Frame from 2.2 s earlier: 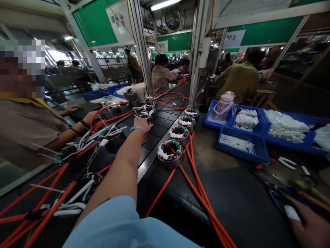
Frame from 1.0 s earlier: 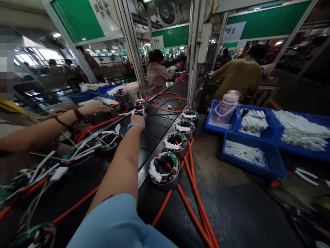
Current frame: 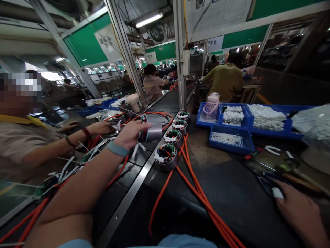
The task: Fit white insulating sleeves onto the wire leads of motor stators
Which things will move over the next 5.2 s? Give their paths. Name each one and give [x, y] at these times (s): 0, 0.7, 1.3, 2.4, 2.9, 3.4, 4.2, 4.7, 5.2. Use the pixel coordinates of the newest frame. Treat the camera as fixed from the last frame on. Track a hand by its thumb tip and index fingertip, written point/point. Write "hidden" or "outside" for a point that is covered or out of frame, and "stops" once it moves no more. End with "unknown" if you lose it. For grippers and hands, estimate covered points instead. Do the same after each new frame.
motor stator with orange cable: [173, 145] [228, 169] [245, 171] [245, 171] [245, 171] [245, 171] [216, 167] stops
right hand: [278, 191]/[273, 182] [282, 195]/[276, 182] [230, 200]/[222, 170] unknown

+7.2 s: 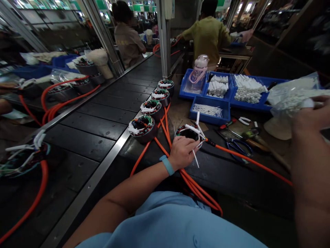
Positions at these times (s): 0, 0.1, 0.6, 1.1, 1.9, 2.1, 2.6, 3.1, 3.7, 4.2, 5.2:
motor stator with orange cable: [188, 138] [187, 138] [190, 139] [188, 138] [189, 138] [188, 138] [186, 138] [188, 139] [189, 139] [190, 139] [194, 142]
white cable tie: hidden hidden [210, 161] [203, 151] [203, 149] [199, 153] [198, 152] [211, 125] stops
left hand: [198, 148]/[201, 143] [198, 148]/[201, 143] [195, 152]/[196, 134] [200, 146]/[197, 143] [205, 151]/[209, 149] [203, 149]/[206, 148] [198, 150]/[193, 145] [177, 146]/[182, 142] [185, 152]/[192, 141] [169, 135]/[184, 129] [187, 150]/[198, 136]
right hand: [303, 100]/[311, 96] [292, 108]/[305, 100] [229, 185]/[229, 183] [206, 158]/[205, 157] [203, 153]/[208, 152] [205, 153]/[205, 159] [189, 130]/[191, 136] [291, 185]/[286, 177] [233, 122]/[230, 119] [217, 155]/[210, 144] [195, 161]/[189, 155]

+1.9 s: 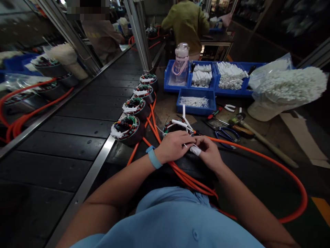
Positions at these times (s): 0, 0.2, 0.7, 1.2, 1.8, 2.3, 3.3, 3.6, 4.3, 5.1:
motor stator with orange cable: [177, 134] [176, 134] [175, 134] [177, 135] [178, 135] [178, 135] [182, 138] stops
white cable tie: [190, 145] [187, 149] [188, 148] [196, 119] stops
left hand: [193, 145]/[197, 143] [191, 143]/[194, 143] [188, 145]/[183, 141] [165, 144]/[171, 139] [174, 149]/[181, 137] [155, 135]/[170, 126] [176, 147]/[185, 132] [181, 150]/[187, 134] [185, 156]/[183, 138] [186, 154]/[184, 138]
right hand: [191, 148]/[197, 146] [194, 147]/[195, 154] [176, 126]/[178, 132] [273, 163]/[269, 156] [218, 112]/[216, 109] [206, 147]/[198, 138] [184, 158]/[177, 153] [190, 145]/[186, 143] [196, 143]/[185, 141] [189, 148]/[181, 144]

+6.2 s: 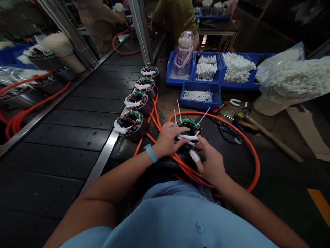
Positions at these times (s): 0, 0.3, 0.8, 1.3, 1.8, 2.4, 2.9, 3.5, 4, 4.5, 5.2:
motor stator with orange cable: [188, 134] [189, 133] [188, 130] [188, 128] [186, 127] [188, 130] stops
white insulating sleeve: hidden hidden hidden hidden hidden [217, 136] [203, 139] [197, 141] [191, 142] stops
left hand: [189, 140]/[189, 130] [189, 145]/[190, 136] [191, 142]/[188, 137] [191, 142]/[188, 135] [191, 141]/[189, 134] [192, 144]/[190, 133] [192, 149]/[186, 136] [193, 148]/[187, 135] [191, 146]/[188, 135] [188, 143]/[189, 133] [191, 145]/[188, 140]
right hand: [196, 152]/[195, 136] [199, 142]/[191, 135] [200, 134]/[195, 134] unknown

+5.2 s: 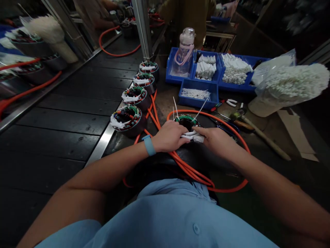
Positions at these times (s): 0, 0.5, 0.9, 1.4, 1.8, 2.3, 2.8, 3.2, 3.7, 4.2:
left hand: [190, 142]/[187, 137] [185, 139]/[184, 136] [184, 141]/[187, 137] [187, 142]/[188, 139] [187, 141]/[188, 139] [187, 142]/[187, 139] [187, 142]/[187, 138] [188, 140]/[190, 135] [189, 141]/[193, 128] [192, 140]/[193, 128]
right hand: [203, 137]/[192, 130] [195, 133]/[191, 137] [207, 130]/[200, 126] [200, 131]/[196, 134] [199, 132]/[196, 134] [195, 132]/[192, 135] [204, 135]/[195, 132] [203, 137]/[194, 134] [197, 141]/[191, 133] [195, 139]/[191, 130]

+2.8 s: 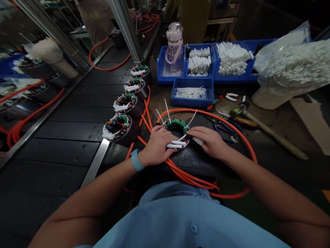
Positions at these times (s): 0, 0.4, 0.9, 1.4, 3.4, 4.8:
left hand: [178, 149]/[179, 145] [178, 147]/[181, 141] [179, 148]/[184, 133] [182, 147]/[185, 133] [181, 145]/[178, 144] [181, 143]/[185, 130]
right hand: [197, 140]/[186, 136] [195, 141]/[185, 139] [188, 147]/[182, 139] [187, 145]/[183, 134] unknown

